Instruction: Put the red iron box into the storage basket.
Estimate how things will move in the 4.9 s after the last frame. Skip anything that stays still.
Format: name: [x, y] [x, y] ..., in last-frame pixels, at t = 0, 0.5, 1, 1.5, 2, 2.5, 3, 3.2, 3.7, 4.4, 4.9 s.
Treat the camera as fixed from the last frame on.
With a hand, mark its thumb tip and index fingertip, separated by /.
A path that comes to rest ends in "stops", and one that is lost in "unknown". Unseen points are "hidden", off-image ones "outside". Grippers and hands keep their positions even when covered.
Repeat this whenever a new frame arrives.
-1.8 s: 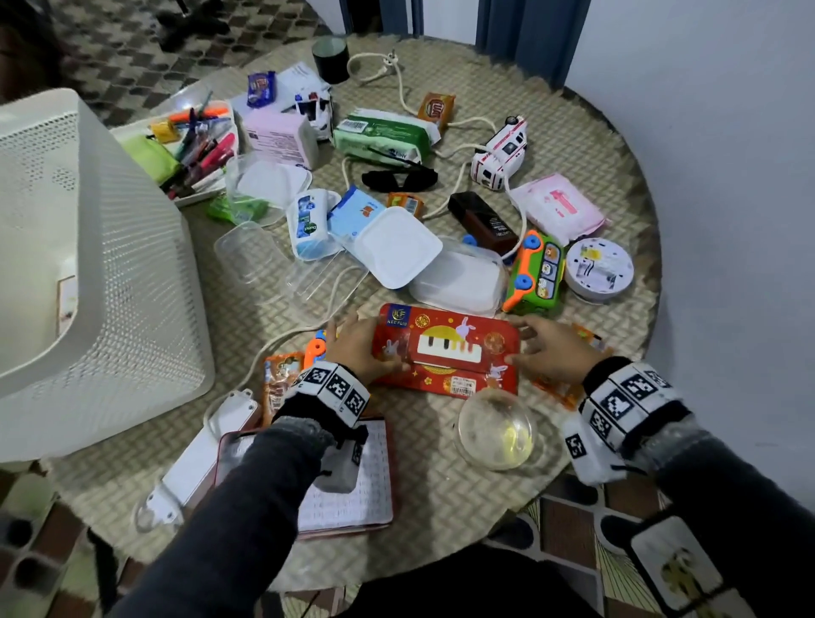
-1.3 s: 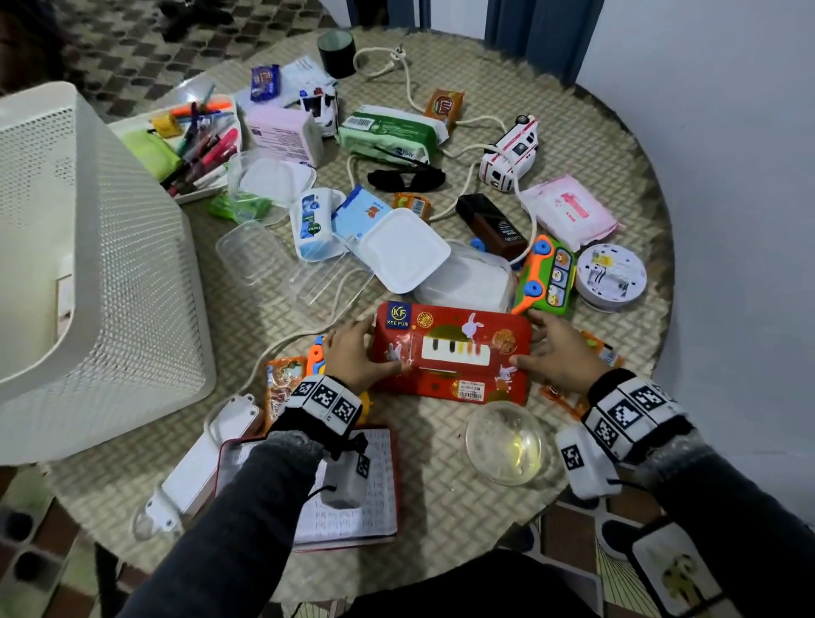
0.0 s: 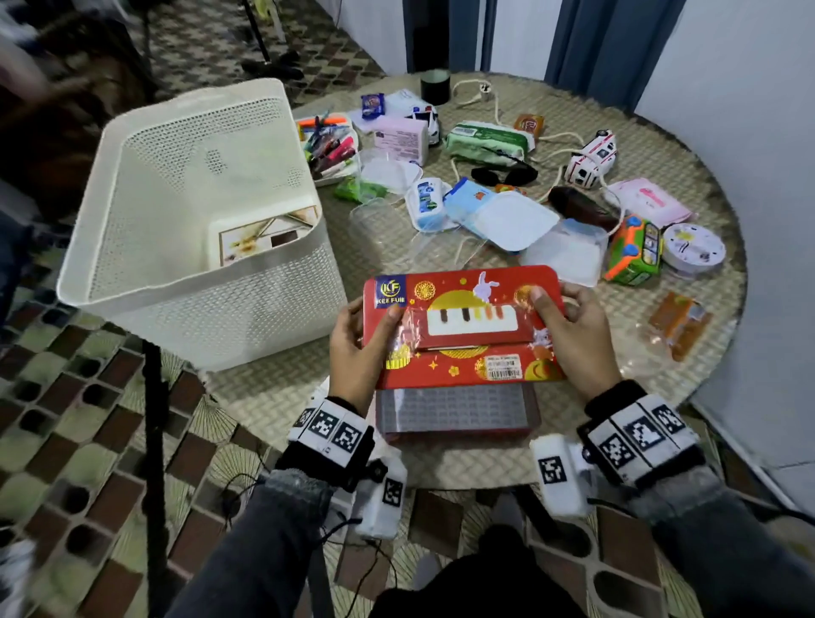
red tin lid with rabbit pattern: [463, 326] [453, 391] [458, 391] [459, 394] [467, 409] [466, 410] [466, 408] [468, 407] [378, 388] [184, 438] [92, 516]
left hand: [401, 309]/[381, 299] [382, 367]/[382, 355] [390, 372]/[381, 357] [391, 376]/[380, 358] [404, 381]/[386, 379] [399, 378]/[386, 379] [408, 380]/[391, 374] [404, 370]/[389, 363] [297, 372]/[272, 343] [57, 455]/[34, 437] outside
right hand: [538, 283]/[546, 281] [517, 362]/[529, 359] [520, 361]/[528, 352] [522, 353]/[521, 362] [522, 361]/[519, 362] [522, 363]/[519, 363] [525, 361]/[519, 363] [535, 360]/[527, 365] [458, 327]/[450, 322] [258, 365]/[261, 339] [156, 421]/[164, 386]

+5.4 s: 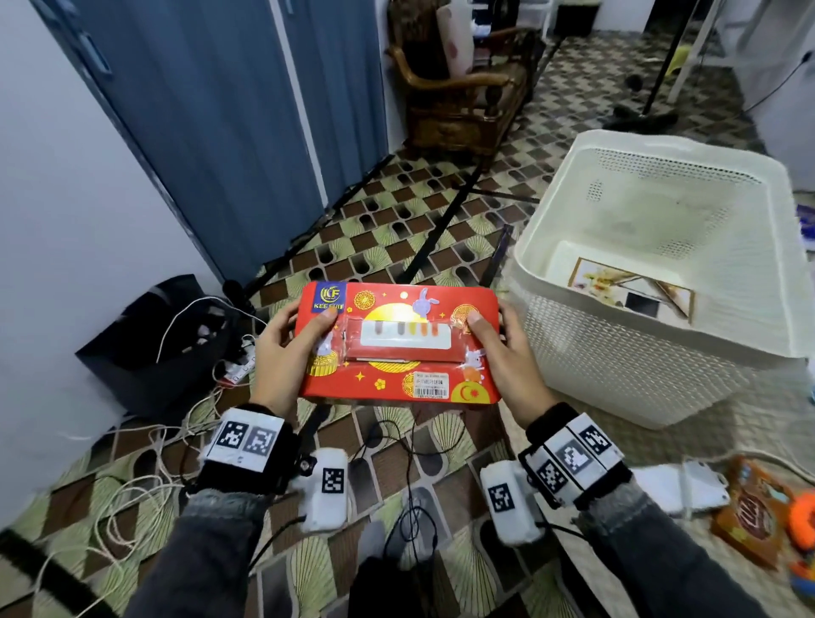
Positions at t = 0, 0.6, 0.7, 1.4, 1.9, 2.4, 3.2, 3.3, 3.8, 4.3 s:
red tin lid with rabbit pattern: [397, 342] [325, 219] [336, 196] [454, 97] [579, 48] [691, 54] [678, 263] [666, 286] [660, 312] [659, 314]
red tin box base: hidden hidden hidden hidden [549, 93] [643, 108] hidden hidden hidden hidden
left hand: [332, 316]/[318, 300] [263, 178]/[259, 172] [279, 151]/[275, 145] [410, 56]/[409, 53] [560, 23]/[564, 21] [706, 29]/[721, 34] [702, 244]/[717, 244] [684, 265]/[701, 266] [665, 278]/[700, 289] [667, 273]/[690, 296]
right hand: [477, 318]/[481, 302] [369, 185]/[380, 181] [378, 161]/[390, 158] [492, 69]/[505, 71] [631, 23]/[643, 25] [759, 61]/[775, 60] [669, 286]/[707, 293] [653, 302]/[686, 318] [646, 331]/[692, 375] [649, 350]/[709, 376]

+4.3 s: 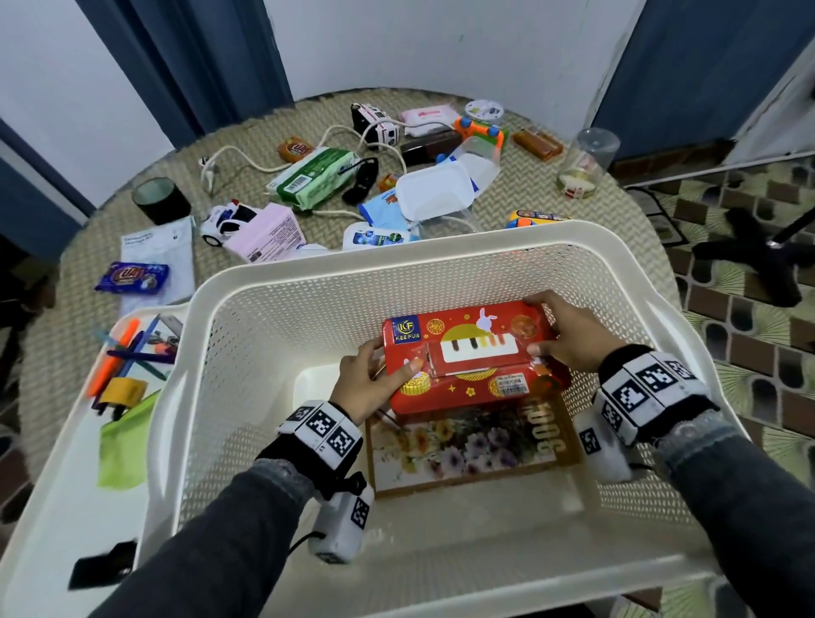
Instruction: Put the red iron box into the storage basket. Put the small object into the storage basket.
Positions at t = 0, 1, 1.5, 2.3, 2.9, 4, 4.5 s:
black plug adapter: [102, 567] [102, 567] [102, 567] [102, 567] [102, 567] outside outside
white plug adapter: hidden hidden [181, 516] [181, 516] [181, 516] [60, 466] [88, 350]
left hand: [427, 359]/[396, 340] [368, 321]/[369, 297] [23, 368]/[38, 333] outside outside/[33, 604] [25, 452]/outside [15, 324]/outside
right hand: [530, 350]/[528, 300] [469, 306]/[459, 282] [202, 349]/[193, 322] outside [155, 587]/[176, 541] [45, 473]/[78, 451] [44, 374]/[88, 321]

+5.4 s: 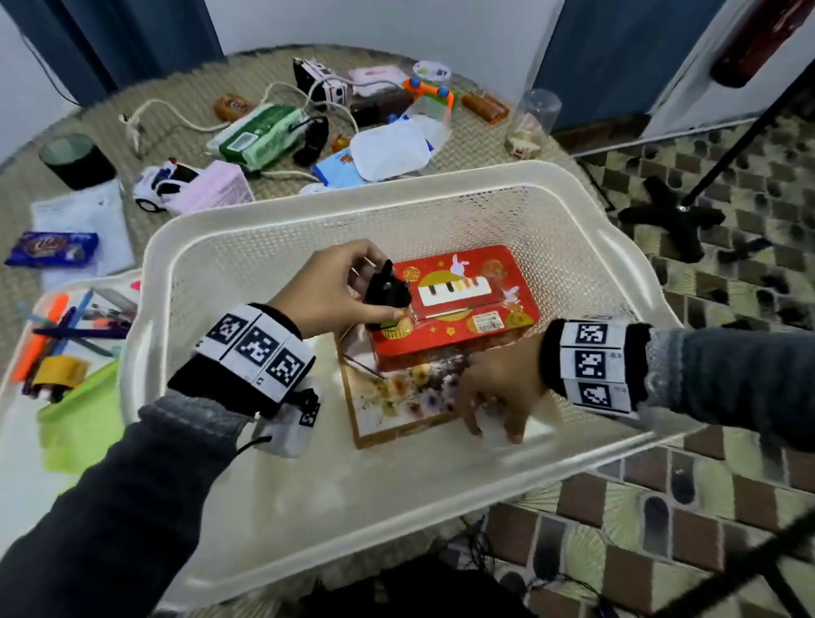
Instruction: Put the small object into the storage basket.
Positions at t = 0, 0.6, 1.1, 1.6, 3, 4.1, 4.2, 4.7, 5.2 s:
black plug adapter: [386, 294] [386, 305] [377, 310] [378, 310] [519, 402] [524, 422] stops
white plug adapter: [493, 418] [488, 442] [482, 446] hidden [549, 415] stops
left hand: [401, 317]/[387, 275] [397, 332]/[393, 287] [388, 338]/[387, 292] [387, 337]/[388, 292] [518, 428]/[538, 391] [509, 413]/[522, 414] [507, 415]/[523, 415] [508, 418]/[527, 410] [520, 319]/[535, 308]
right hand: [512, 441]/[474, 428] [482, 423]/[454, 435] [483, 435]/[451, 430] [502, 426]/[497, 423] [645, 342]/[656, 302] [657, 342]/[661, 312] [656, 342]/[662, 312] [655, 344]/[663, 311] [651, 333]/[677, 291]

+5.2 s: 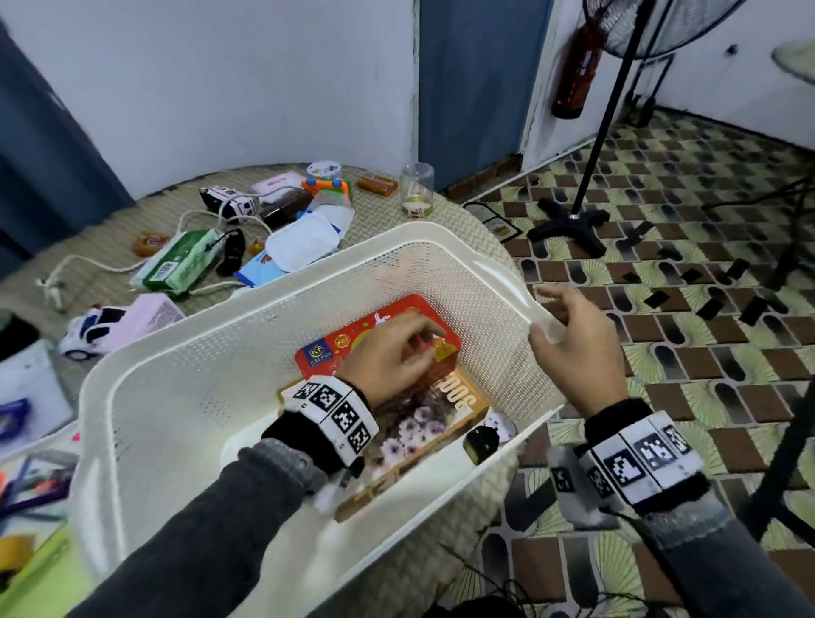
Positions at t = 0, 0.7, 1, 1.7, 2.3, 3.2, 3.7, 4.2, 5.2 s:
small yellow and black cylinder: [9, 556] [9, 556] [9, 556] [9, 556] [2, 561] outside [201, 340] [426, 417] [462, 464]
small blue-green staple box: hidden [135, 598] [135, 598] [142, 582] [60, 587] outside [378, 398] [491, 353] [496, 346]
left hand: [431, 349]/[441, 336] outside outside outside [6, 570]/outside outside [181, 370]/[186, 310] [436, 428]/[431, 398] [458, 470]/[459, 454]
right hand: [530, 327]/[536, 289] [108, 405]/[90, 357] outside [134, 608]/[134, 567] [50, 607]/[54, 568] outside [331, 436]/[370, 369] [465, 367]/[494, 326] [467, 348]/[502, 322]

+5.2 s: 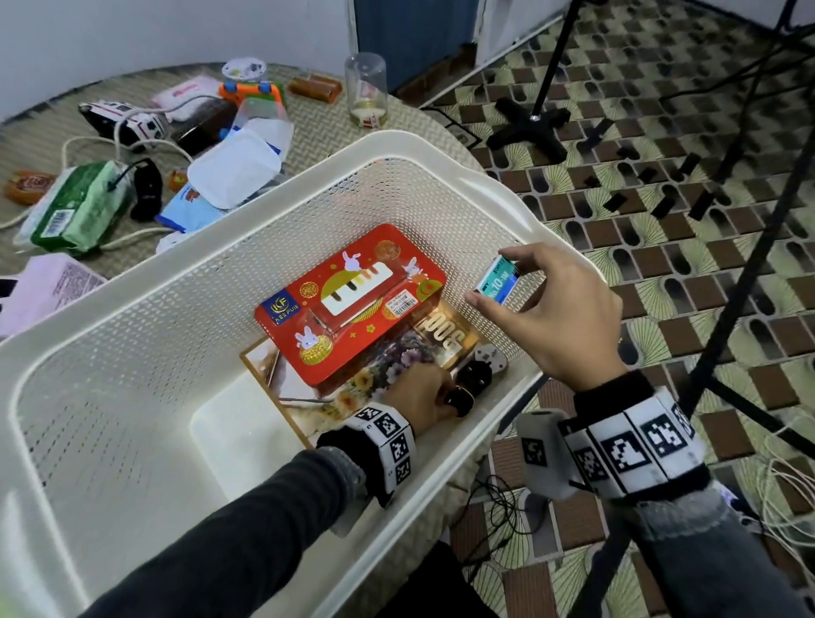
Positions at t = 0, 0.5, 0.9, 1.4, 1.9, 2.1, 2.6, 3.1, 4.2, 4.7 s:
small blue-green staple box: [497, 279] [496, 293] [437, 258] [394, 325] [441, 371] [435, 382] [432, 387] [424, 391] hidden hidden
left hand: [455, 409]/[453, 392] [428, 343]/[433, 341] [243, 253]/[228, 211] [224, 244]/[218, 207] [225, 245]/[219, 207] [224, 245]/[218, 206] [223, 244]/[217, 204] [224, 243]/[218, 203] [225, 248]/[220, 207] [225, 251]/[222, 204]
right hand: [466, 287]/[502, 250] [463, 306]/[496, 263] [418, 308]/[408, 247] [385, 334]/[375, 323] [436, 368]/[423, 366] [439, 373]/[428, 372] [442, 372]/[421, 384] [436, 393]/[419, 405] [404, 396]/[397, 399] [339, 333]/[336, 330]

